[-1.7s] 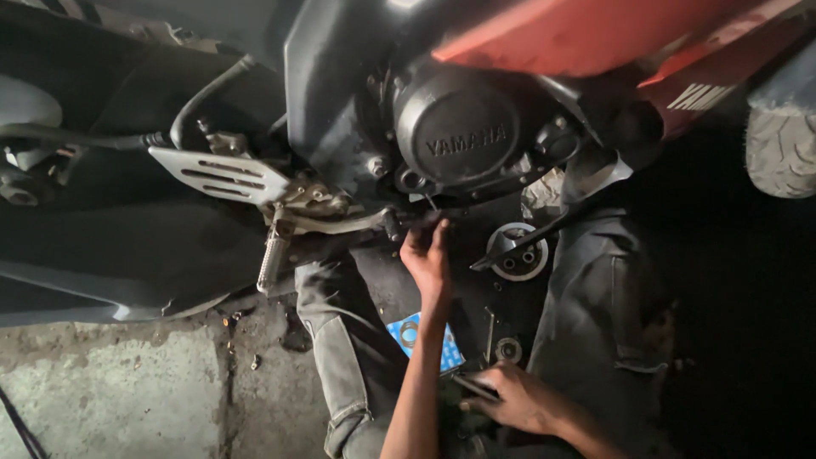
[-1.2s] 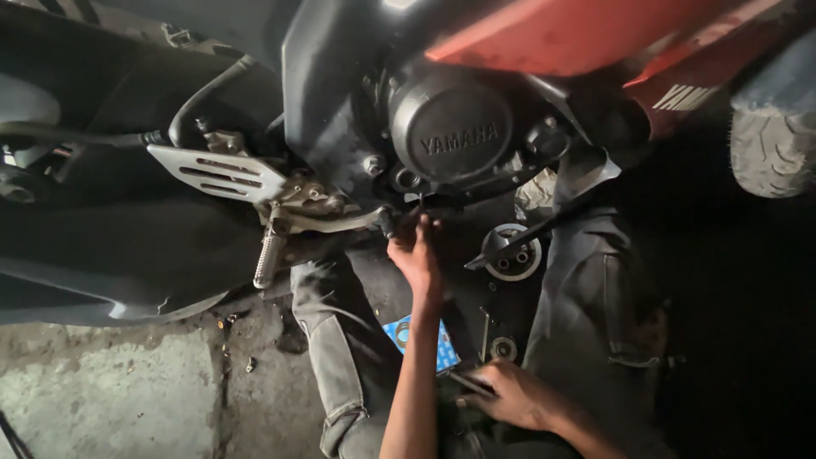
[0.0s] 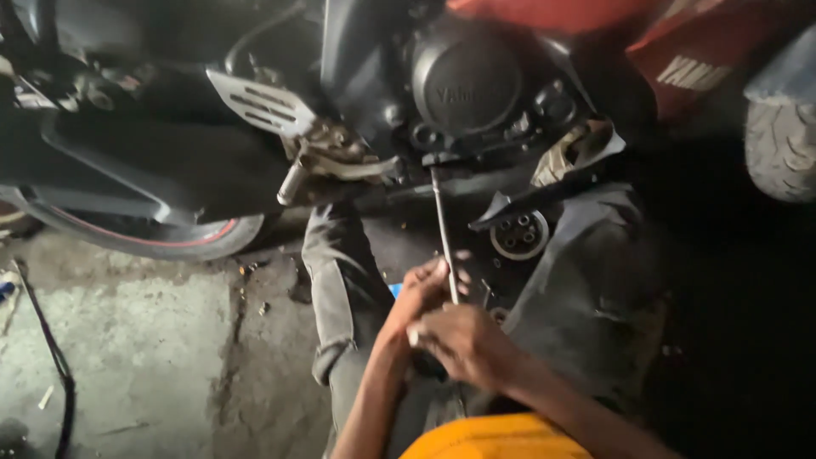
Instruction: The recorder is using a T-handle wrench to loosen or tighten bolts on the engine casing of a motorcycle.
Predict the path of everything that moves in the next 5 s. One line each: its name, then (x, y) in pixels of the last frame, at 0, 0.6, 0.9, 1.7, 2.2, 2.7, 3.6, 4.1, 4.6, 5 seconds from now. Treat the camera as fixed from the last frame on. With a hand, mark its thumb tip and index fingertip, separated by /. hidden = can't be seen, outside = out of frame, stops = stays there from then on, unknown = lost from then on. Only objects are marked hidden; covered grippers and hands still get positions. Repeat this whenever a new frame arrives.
steel T-handle wrench: (447, 252) (448, 253) (449, 251) (446, 257) (448, 251) (451, 248) (445, 240) (445, 239) (444, 238) (439, 233)
left hand: (444, 263)/(465, 255) (446, 264)/(462, 247) (447, 263)/(462, 244) (441, 256)/(451, 252) (448, 258)/(458, 261) (451, 267)/(464, 256) (441, 259)/(454, 253) (443, 248)/(454, 255) (440, 243)/(455, 254) (435, 236)/(448, 245)
right hand: (417, 346)/(415, 335) (417, 341)/(415, 332) (420, 339)/(418, 329) (515, 268)/(483, 269) (445, 233)/(455, 240) (447, 229)/(448, 239) (446, 215)/(438, 226) (438, 218)/(439, 232) (444, 218)/(443, 198) (468, 339)/(480, 298)

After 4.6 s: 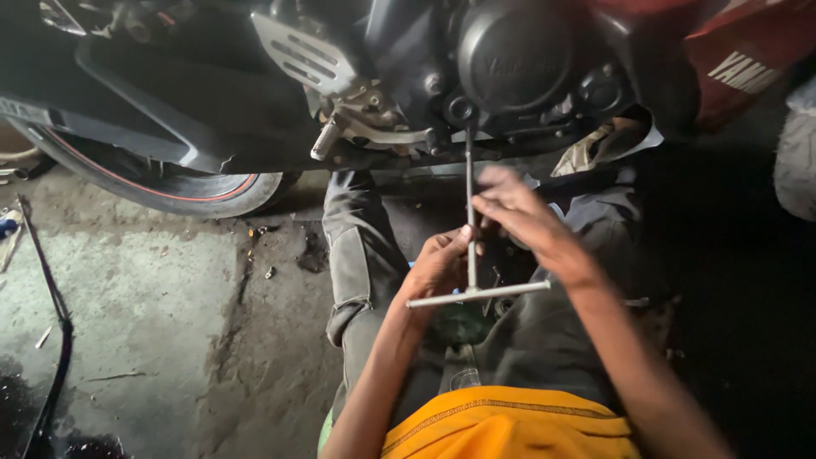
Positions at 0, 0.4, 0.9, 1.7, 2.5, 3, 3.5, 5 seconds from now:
steel T-handle wrench: (471, 223) (469, 217) (494, 218) (507, 224) (492, 215) (484, 218) (494, 217) (485, 216)
left hand: (467, 227)/(480, 240) (462, 221)/(474, 230) (495, 230)/(506, 227) (508, 222)/(515, 220) (493, 219)/(502, 232) (481, 213)/(495, 215) (497, 216)/(506, 220) (493, 219)/(511, 213)
right hand: (476, 201)/(475, 182) (491, 324)/(506, 285) (529, 292)/(536, 227) (461, 358)/(418, 300) (503, 258)/(513, 244) (501, 319)/(502, 310) (465, 278)/(428, 241) (463, 324)/(447, 279)

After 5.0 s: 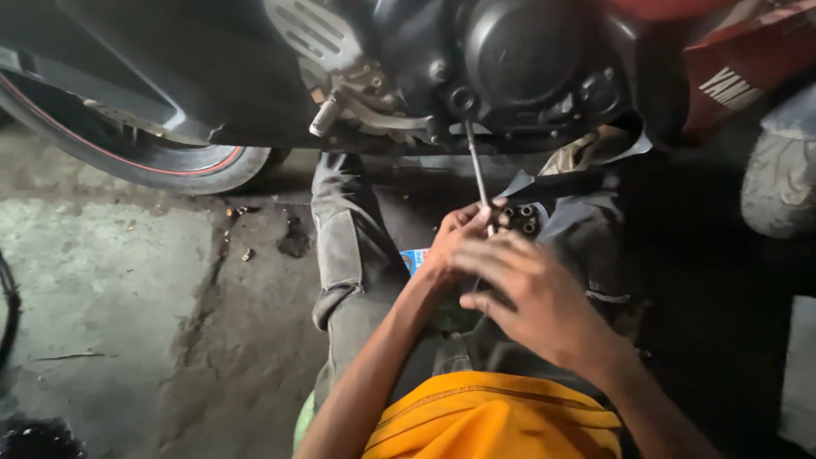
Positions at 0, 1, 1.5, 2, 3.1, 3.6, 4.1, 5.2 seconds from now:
steel T-handle wrench: (485, 201) (473, 205) (461, 197) (492, 207) (490, 212) (487, 209) (499, 210) (502, 206)
left hand: (487, 208)/(504, 204) (416, 176)/(497, 184) (449, 180)/(497, 178) (452, 185)/(514, 192) (490, 206)/(501, 212) (489, 205)/(500, 209) (483, 201)/(503, 204) (499, 215)/(511, 202)
right hand: (465, 303)/(452, 257) (478, 295)/(490, 268) (441, 297)/(450, 255) (505, 238)/(486, 254) (487, 279)/(488, 249) (485, 275)/(487, 245) (519, 244)/(493, 238) (551, 239)/(534, 219)

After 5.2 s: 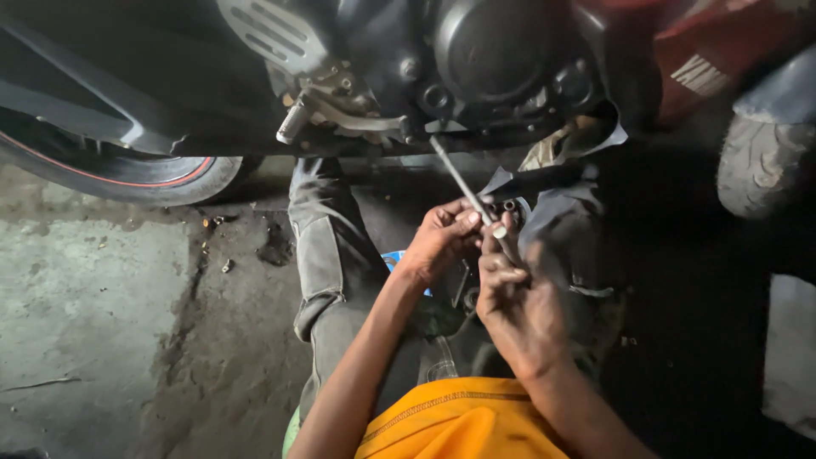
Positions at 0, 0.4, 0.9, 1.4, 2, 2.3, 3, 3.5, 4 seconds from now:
steel T-handle wrench: (477, 204) (465, 210) (464, 210) (463, 208) (461, 204) (456, 211) (459, 211) (438, 206) (451, 211)
left hand: (475, 213)/(487, 199) (465, 205)/(485, 201) (465, 205)/(487, 203) (463, 205)/(479, 209) (461, 201)/(480, 204) (455, 196)/(474, 200) (455, 207)/(466, 200) (431, 193)/(453, 188) (445, 198)/(465, 188)
right hand: (526, 236)/(508, 217) (476, 278)/(460, 278) (454, 288)/(463, 280) (453, 285)/(463, 277) (452, 281)/(464, 280) (460, 268)/(455, 285) (453, 296)/(487, 251) (458, 257)/(442, 241) (464, 257)/(451, 263)

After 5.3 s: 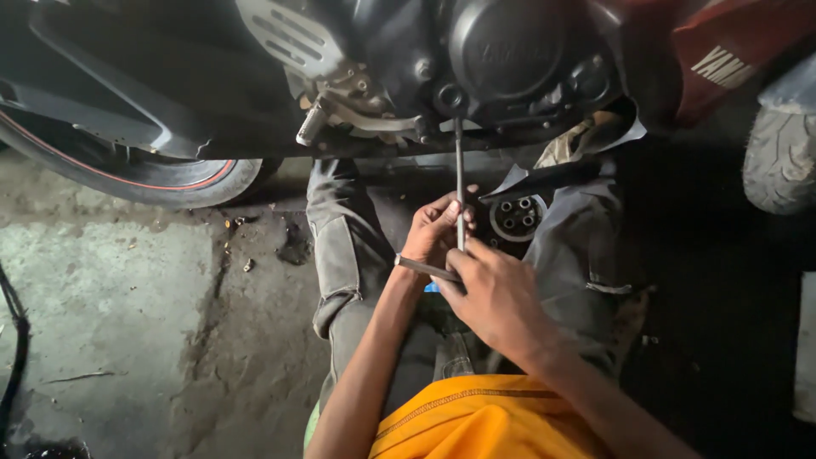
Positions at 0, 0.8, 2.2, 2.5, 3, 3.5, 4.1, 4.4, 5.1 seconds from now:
steel T-handle wrench: (460, 209) (456, 208) (475, 211) (472, 214) (480, 218) (472, 213) stops
left hand: (456, 204)/(474, 190) (453, 204)/(466, 185) (469, 206)/(477, 189) (471, 215)/(476, 200) (475, 227)/(479, 218) (462, 222)/(472, 220) (466, 223)/(475, 217) (467, 217)/(477, 214) (466, 217)/(482, 217)
right hand: (436, 280)/(451, 266) (448, 317)/(453, 307) (607, 287)/(584, 333) (465, 276)/(485, 269) (465, 292)/(481, 284) (482, 261)/(482, 261) (459, 296)/(480, 253) (468, 269)/(474, 260) (481, 261)/(475, 279)

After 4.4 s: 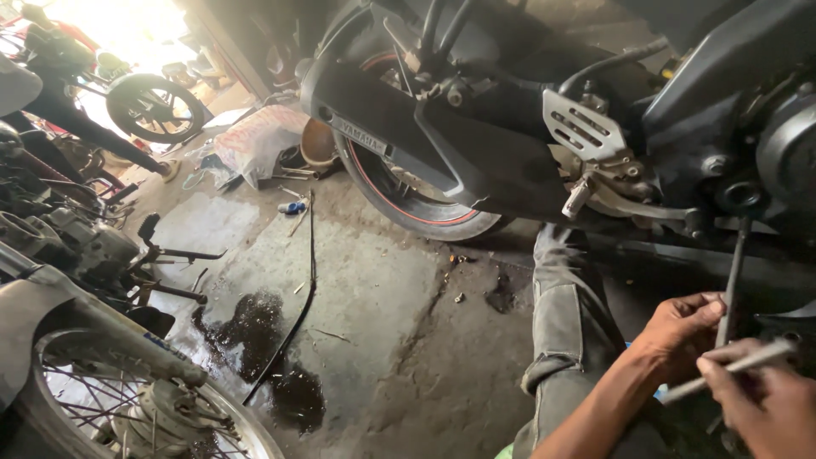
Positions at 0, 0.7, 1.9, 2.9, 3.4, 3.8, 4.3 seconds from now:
steel T-handle wrench: (731, 303) (732, 302) (725, 308) (727, 328) (722, 309) (734, 301) (718, 311)
right hand: (705, 365)/(715, 358) (728, 363)/(709, 382) (693, 376)/(725, 395) (691, 366)/(704, 330) (705, 366)/(714, 388) (762, 355)/(707, 360) (664, 409)/(715, 380)

